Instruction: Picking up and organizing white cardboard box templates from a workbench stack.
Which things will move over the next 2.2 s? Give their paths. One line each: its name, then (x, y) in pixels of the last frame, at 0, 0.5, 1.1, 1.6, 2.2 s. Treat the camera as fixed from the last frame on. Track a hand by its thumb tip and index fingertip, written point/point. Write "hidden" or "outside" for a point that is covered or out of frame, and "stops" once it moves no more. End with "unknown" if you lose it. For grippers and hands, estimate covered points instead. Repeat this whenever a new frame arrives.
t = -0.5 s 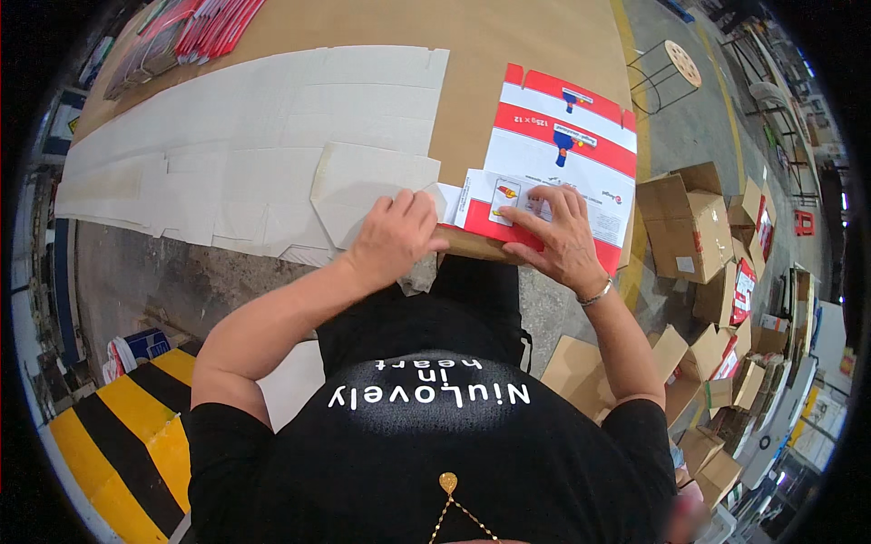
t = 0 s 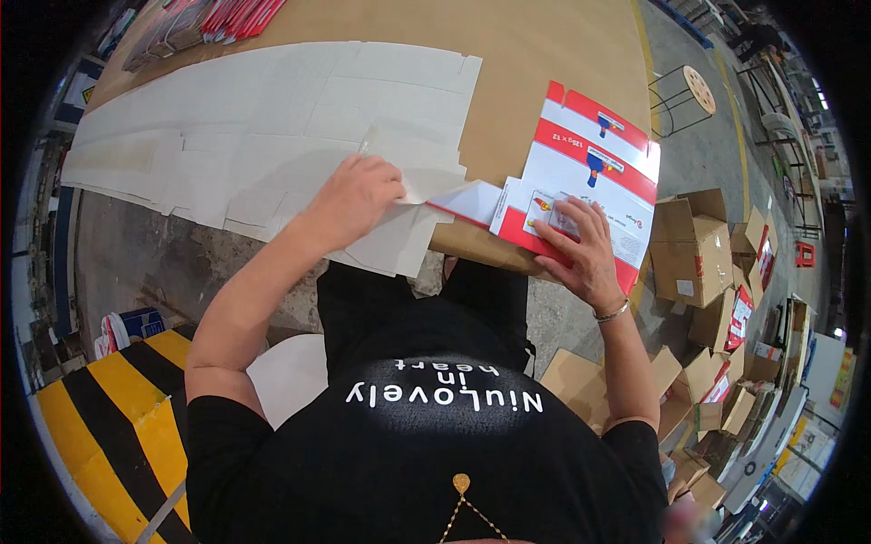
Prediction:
red and white printed cardboard box template: (573, 185) (570, 191) (569, 189) (568, 185) (601, 118)
left hand: (375, 208)/(397, 183) (400, 155)/(387, 130) (474, 224)/(489, 181) (481, 209)/(493, 168) (399, 156)/(376, 115)
right hand: (546, 257)/(539, 222) (540, 258)/(525, 227) (534, 261)/(503, 237) (527, 252)/(514, 218) (643, 185)/(653, 158)

